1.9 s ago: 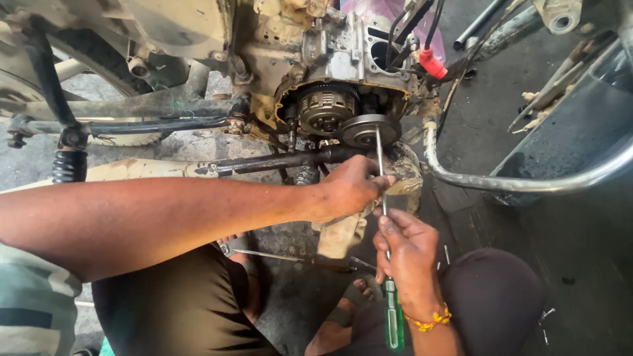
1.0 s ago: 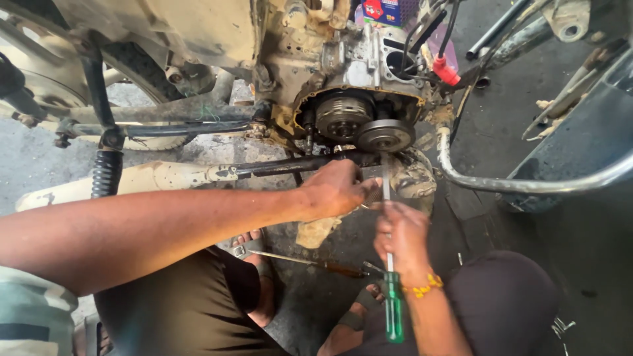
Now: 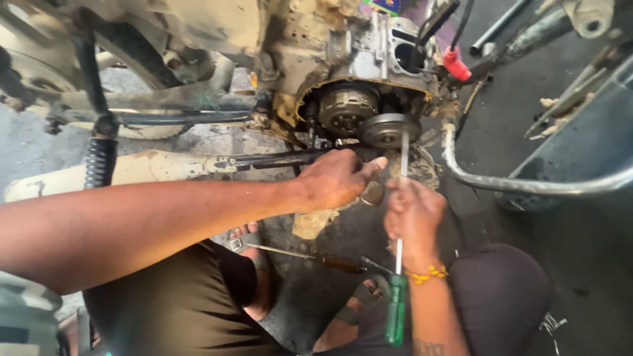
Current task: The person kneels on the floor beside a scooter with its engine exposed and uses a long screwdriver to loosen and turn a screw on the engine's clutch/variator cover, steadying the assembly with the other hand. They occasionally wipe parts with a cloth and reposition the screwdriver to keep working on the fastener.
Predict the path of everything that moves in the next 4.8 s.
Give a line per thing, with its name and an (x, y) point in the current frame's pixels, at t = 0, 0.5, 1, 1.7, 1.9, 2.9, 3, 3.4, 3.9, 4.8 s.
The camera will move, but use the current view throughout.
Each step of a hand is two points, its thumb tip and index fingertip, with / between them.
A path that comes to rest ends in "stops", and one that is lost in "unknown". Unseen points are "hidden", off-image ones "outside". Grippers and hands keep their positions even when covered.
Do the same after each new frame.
long green-handled screwdriver: (400, 241) (386, 243) (392, 238) (397, 238) (384, 243) (384, 241) (388, 237) (375, 239) (379, 237) (392, 233)
dirty beige cloth: (315, 222) (307, 220) (306, 218) (305, 218) (303, 217) (301, 217) (300, 218) (302, 253) (325, 266) (291, 245)
left hand: (385, 163)/(347, 195) (382, 172)/(354, 196) (380, 168)/(345, 191) (380, 165)/(347, 192) (373, 169)/(347, 189) (367, 171)/(345, 182) (375, 169)/(341, 187) (386, 231)/(370, 232) (380, 237)/(378, 233) (357, 261)/(340, 245)
right hand: (404, 179)/(389, 185) (385, 180)/(376, 190) (395, 168)/(382, 172) (407, 162)/(392, 171) (378, 170)/(370, 184) (371, 159)/(362, 174) (394, 150)/(379, 160) (378, 148)/(365, 160) (377, 178)/(370, 186) (405, 171)/(393, 180)

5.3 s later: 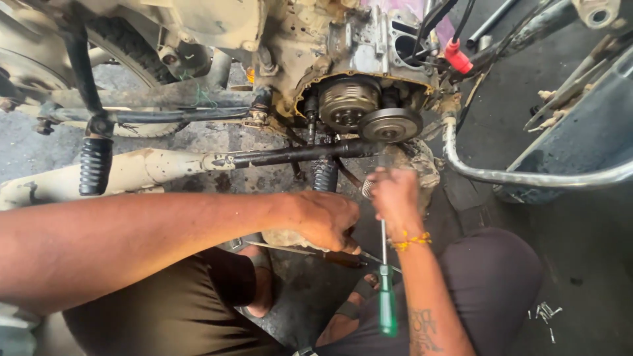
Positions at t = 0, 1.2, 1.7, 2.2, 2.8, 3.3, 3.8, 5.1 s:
long green-handled screwdriver: (384, 241) (403, 242) (386, 227) (405, 238) (392, 233) (395, 233) (401, 237) (383, 245)
dirty beige cloth: (287, 238) (281, 237) (276, 231) (280, 232) (279, 228) (279, 228) (283, 229) (283, 236)
left hand: (356, 255)/(335, 236) (352, 253)/(329, 235) (345, 248)/(327, 231) (354, 250)/(327, 233) (351, 245)/(337, 225) (350, 244)/(324, 226) (350, 247)/(331, 229) (363, 260)/(317, 245)
right hand: (379, 169)/(370, 180) (409, 162)/(395, 171) (402, 158)/(389, 168) (410, 166)/(408, 167) (400, 161)/(387, 163) (397, 155)/(385, 156) (397, 157)/(387, 158) (374, 159)/(364, 168)

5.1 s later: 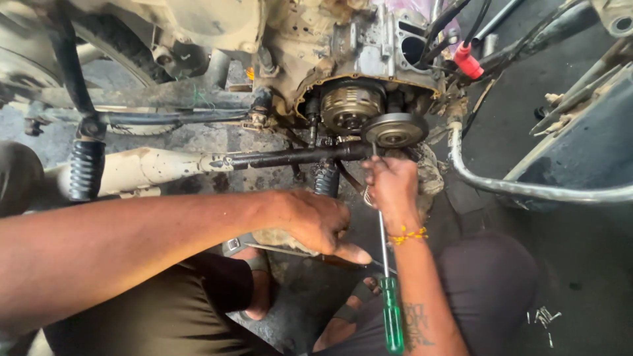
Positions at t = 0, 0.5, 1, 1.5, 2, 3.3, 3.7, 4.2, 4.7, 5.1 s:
long green-handled screwdriver: (384, 245) (377, 245) (381, 238) (375, 235) (377, 242) (365, 230) (371, 237) (370, 232) (382, 233) (401, 240)
dirty beige cloth: (282, 240) (295, 269) (326, 281) (316, 272) (329, 271) (343, 242) (330, 273) (336, 263) (342, 261) (324, 227)
left hand: (364, 264)/(317, 247) (387, 270)/(360, 272) (391, 251)/(381, 256) (378, 246)/(363, 249) (383, 235)/(383, 236) (386, 195)/(384, 201) (381, 240)/(382, 238) (381, 220)/(382, 224) (391, 223)/(399, 228) (377, 199)/(375, 204)
right hand: (374, 157)/(363, 167) (370, 137)/(358, 148) (366, 154)/(357, 159) (393, 168)/(383, 167) (391, 160)/(378, 168) (385, 161)/(378, 169) (372, 163)/(363, 167) (380, 164)/(373, 174) (392, 167)/(386, 171) (399, 168)/(396, 170)

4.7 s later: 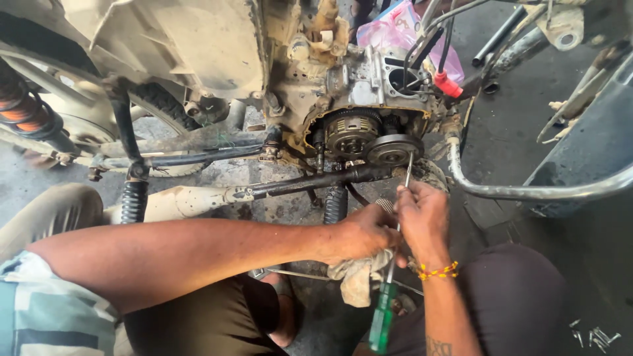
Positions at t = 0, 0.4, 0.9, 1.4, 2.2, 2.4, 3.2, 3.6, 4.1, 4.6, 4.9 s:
long green-handled screwdriver: (395, 251) (416, 259) (405, 268) (447, 276) (400, 287) (427, 283) (399, 265) (402, 265) (412, 264) (404, 268) (398, 265)
dirty beige cloth: (356, 278) (338, 245) (338, 121) (333, 122) (333, 121) (336, 119) (342, 114) (341, 113) (360, 104) (353, 105) (381, 108)
round metal clutch rotor: (395, 150) (391, 151) (407, 161) (407, 161) (407, 161) (407, 161) (404, 161) (405, 160) (409, 162) (404, 161) (398, 160)
left hand: (401, 240)/(410, 245) (386, 217)/(385, 223) (395, 137)/(418, 116) (390, 146)/(388, 150) (392, 136)/(390, 139) (388, 135)/(386, 142) (394, 155)/(394, 139) (392, 157)/(396, 140) (420, 167)/(388, 145) (413, 157)/(383, 141) (392, 147)/(385, 126)
right hand: (401, 188)/(396, 193) (409, 190)/(406, 192) (395, 194)/(395, 198) (439, 207)/(415, 217) (398, 286)/(384, 274) (421, 281)/(404, 264) (392, 309)/(400, 283) (393, 304)/(404, 279) (412, 300)/(423, 287) (404, 299)/(402, 283) (393, 314)/(398, 289)

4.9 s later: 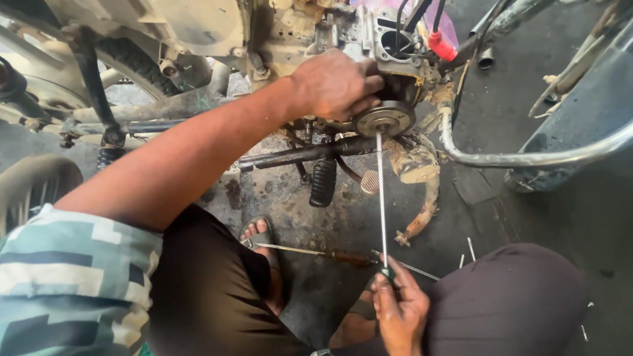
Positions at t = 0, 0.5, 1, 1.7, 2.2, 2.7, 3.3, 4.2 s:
long green-handled screwdriver: (384, 231) (373, 224) (375, 230) (380, 225) (375, 229) (410, 224) (413, 218) (365, 212)
dirty beige cloth: (367, 66) (369, 70) (338, 63) (338, 67) (341, 70) (344, 60) (344, 64) (265, 119)
round metal clutch rotor: (384, 120) (387, 122) (391, 124) (393, 125) (390, 124) (400, 116) (400, 117) (369, 125)
left hand: (378, 108)/(372, 87) (370, 106)/(371, 104) (396, 123)/(394, 100) (399, 126)/(388, 106) (410, 121)/(384, 108) (396, 140)/(394, 92) (401, 136)/(395, 101) (319, 70)/(310, 64)
right hand: (377, 278)/(383, 255) (370, 271)/(374, 250) (377, 275)/(379, 257) (381, 273)/(398, 260) (377, 270)/(379, 256) (408, 271)/(413, 252) (412, 266)/(417, 247) (366, 268)/(363, 251)

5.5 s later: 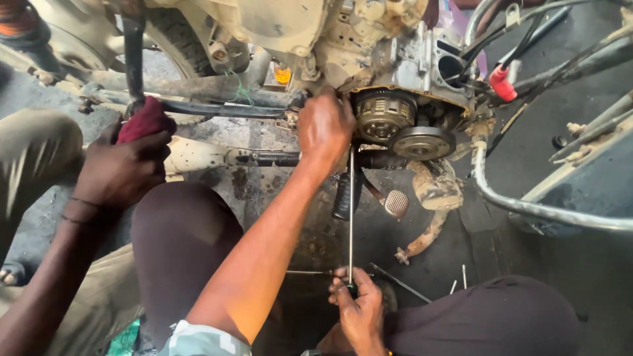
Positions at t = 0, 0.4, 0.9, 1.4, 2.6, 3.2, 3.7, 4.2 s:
long green-handled screwdriver: (351, 237) (346, 243) (346, 242) (355, 234) (375, 203) (381, 203) (378, 201) (377, 200)
dirty beige cloth: (331, 94) (344, 154) (349, 150) (347, 154) (372, 242) stops
left hand: (347, 100)/(335, 102) (340, 96)/(334, 98) (347, 94)/(335, 103) (360, 95)/(346, 104) (386, 177)/(383, 204) (392, 178)/(385, 204) stops
right hand: (337, 281)/(335, 275) (336, 286)/(333, 276) (335, 286)/(333, 276) (342, 283)/(340, 270) (423, 88)/(437, 86) (462, 133)/(472, 137) (464, 123)/(463, 130) (466, 124)/(467, 127)

